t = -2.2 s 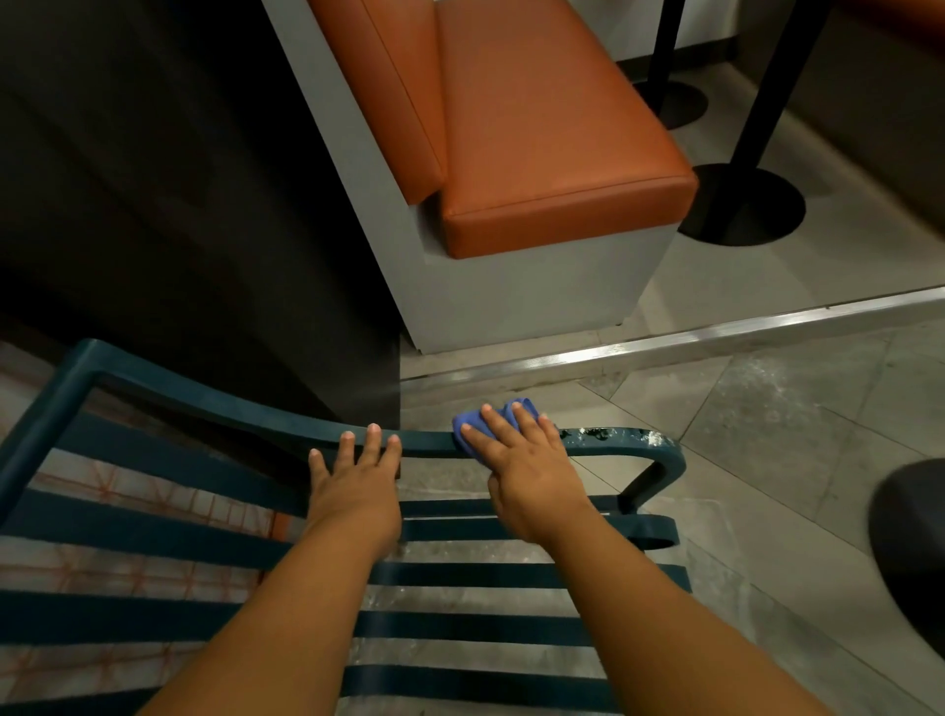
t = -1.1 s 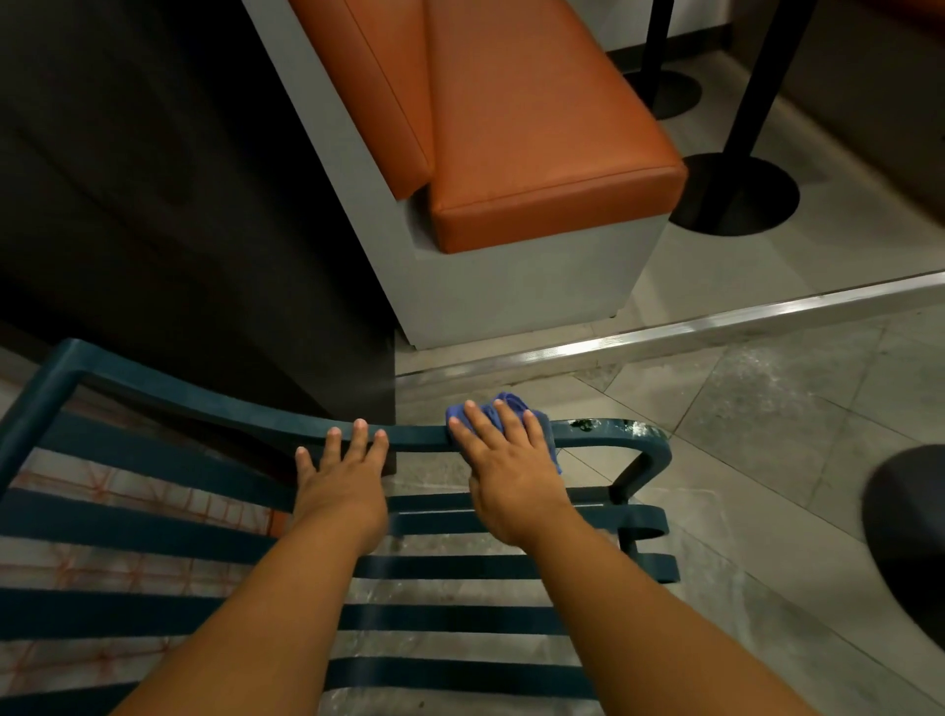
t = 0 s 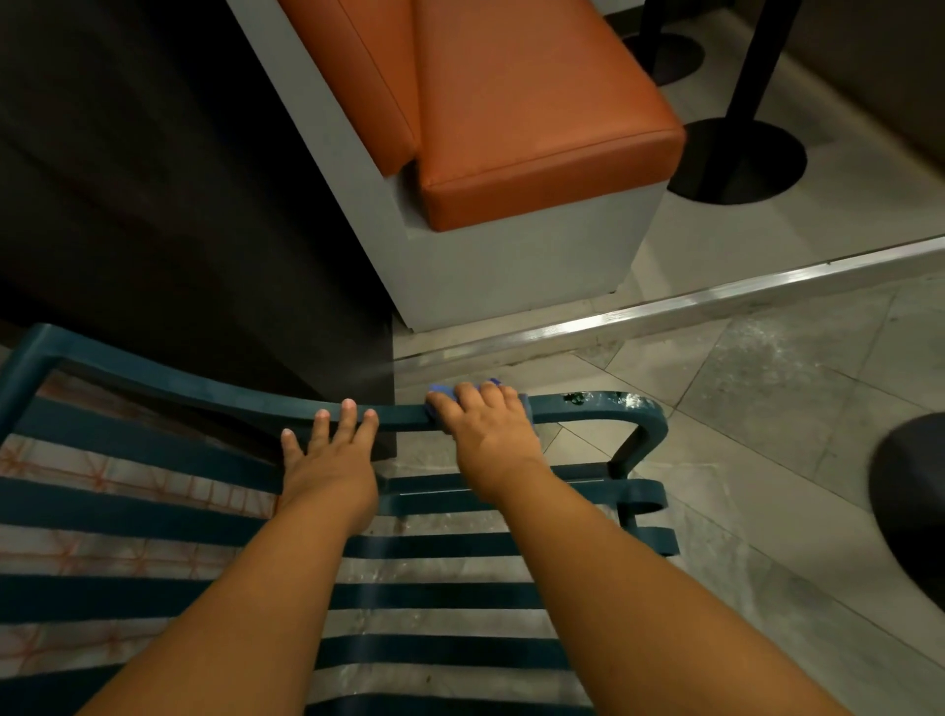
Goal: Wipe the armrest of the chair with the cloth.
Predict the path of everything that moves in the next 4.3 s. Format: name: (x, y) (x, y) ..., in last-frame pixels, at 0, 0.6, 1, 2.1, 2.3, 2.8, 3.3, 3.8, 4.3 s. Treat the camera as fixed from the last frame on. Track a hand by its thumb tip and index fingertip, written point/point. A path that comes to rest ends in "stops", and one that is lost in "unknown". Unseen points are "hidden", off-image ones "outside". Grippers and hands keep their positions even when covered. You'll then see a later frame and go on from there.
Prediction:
blue cleaning cloth: (475, 391) (553, 388) (575, 385) (587, 395) (620, 381) (624, 382) (640, 389) (653, 391) (652, 430)
left hand: (340, 496)/(369, 400) (478, 463)/(502, 378) (473, 472)/(502, 381) (520, 451)/(538, 376) (521, 456)/(538, 377) (522, 462)/(537, 378) (523, 455)/(540, 375) (532, 456)/(539, 375) (591, 394)/(572, 391)
right hand: (468, 438)/(435, 377) (530, 424)/(519, 377) (555, 421)/(543, 380) (583, 395)/(570, 368) (585, 387)/(581, 361) (582, 403)/(574, 372) (625, 428)/(620, 380) (621, 416)/(628, 363) (671, 407)/(661, 386)

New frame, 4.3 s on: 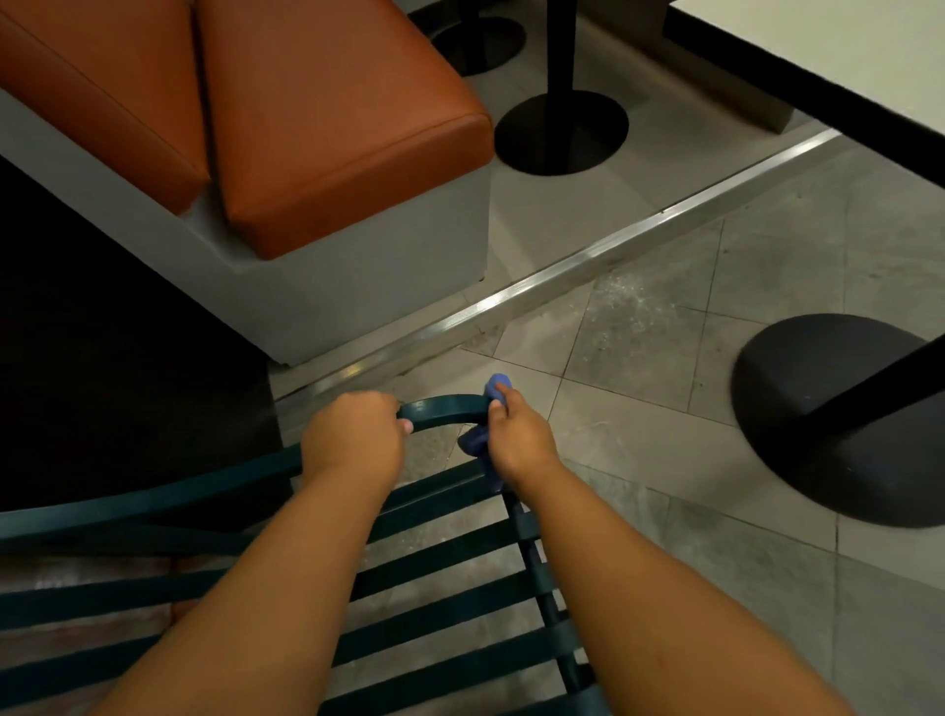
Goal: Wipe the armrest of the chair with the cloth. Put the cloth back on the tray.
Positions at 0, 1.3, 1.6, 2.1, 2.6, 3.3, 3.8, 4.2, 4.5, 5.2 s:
blue cleaning cloth: (487, 425) (534, 436) (529, 424) (513, 445) (512, 462) (507, 437) (423, 404) (389, 410) (493, 442) (411, 392)
left hand: (401, 411)/(389, 410) (475, 394)/(470, 374) (470, 384)/(478, 347) (470, 385)/(477, 334) (471, 383)/(475, 327) (377, 410)/(369, 345) (286, 518)/(256, 465) (306, 498)/(280, 436) (349, 451)/(354, 396) (317, 479)/(287, 408)
right hand: (496, 398)/(490, 378) (563, 412)/(552, 410) (529, 417)/(535, 396) (489, 423)/(497, 449) (504, 421)/(494, 436) (509, 413)/(497, 409) (458, 390)/(451, 361) (392, 414)/(396, 378) (507, 405)/(492, 429) (409, 420)/(415, 378)

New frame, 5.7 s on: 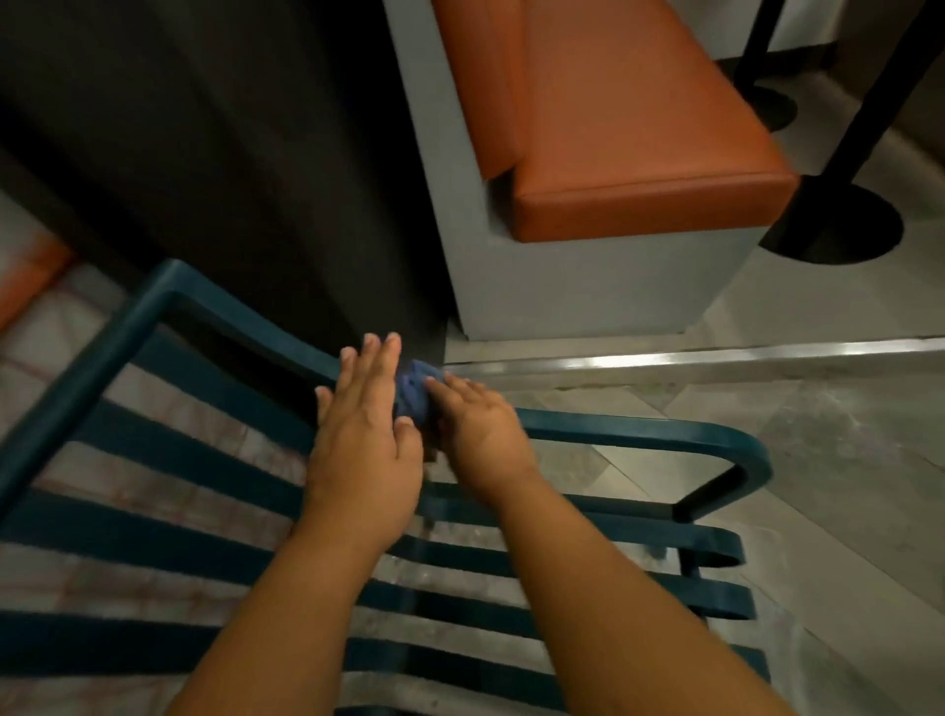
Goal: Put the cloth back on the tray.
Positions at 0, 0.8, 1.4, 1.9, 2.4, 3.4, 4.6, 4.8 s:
blue cleaning cloth: (418, 394) (171, 270) (23, 448) outside outside outside outside outside
left hand: (401, 408)/(386, 321) (142, 377)/(87, 281) outside outside unknown
right hand: (435, 424)/(431, 367) (186, 315)/(188, 254) outside outside outside unknown

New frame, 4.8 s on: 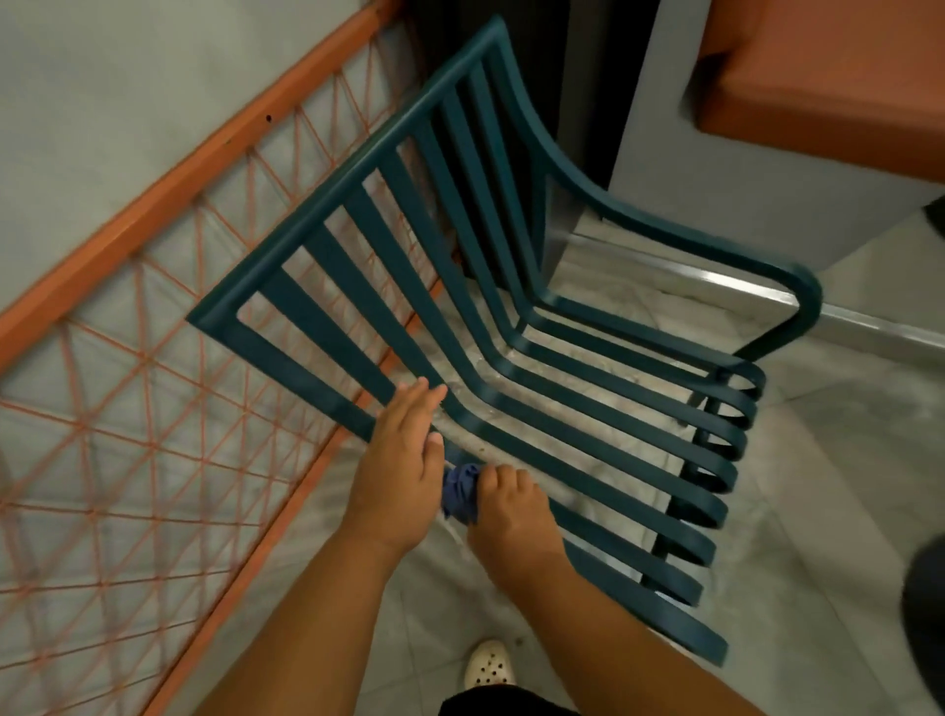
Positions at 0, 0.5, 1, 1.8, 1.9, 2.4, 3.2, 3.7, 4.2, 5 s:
blue cleaning cloth: (462, 492) (533, 533) (700, 632) (724, 649) (708, 641) (712, 669) (734, 612) outside outside outside
left hand: (433, 425)/(443, 378) (538, 487)/(549, 473) (659, 572)/(659, 532) (673, 601)/(675, 527) (672, 599)/(674, 530) (676, 603)/(674, 533) (642, 587)/(659, 496) (746, 536)/(762, 463) outside unknown
right hand: (474, 498)/(481, 466) (536, 556)/(546, 524) (681, 632)/(679, 591) (710, 617)/(691, 620) (691, 599)/(684, 622) (678, 607)/(677, 610) (761, 563)/(734, 564) outside unknown

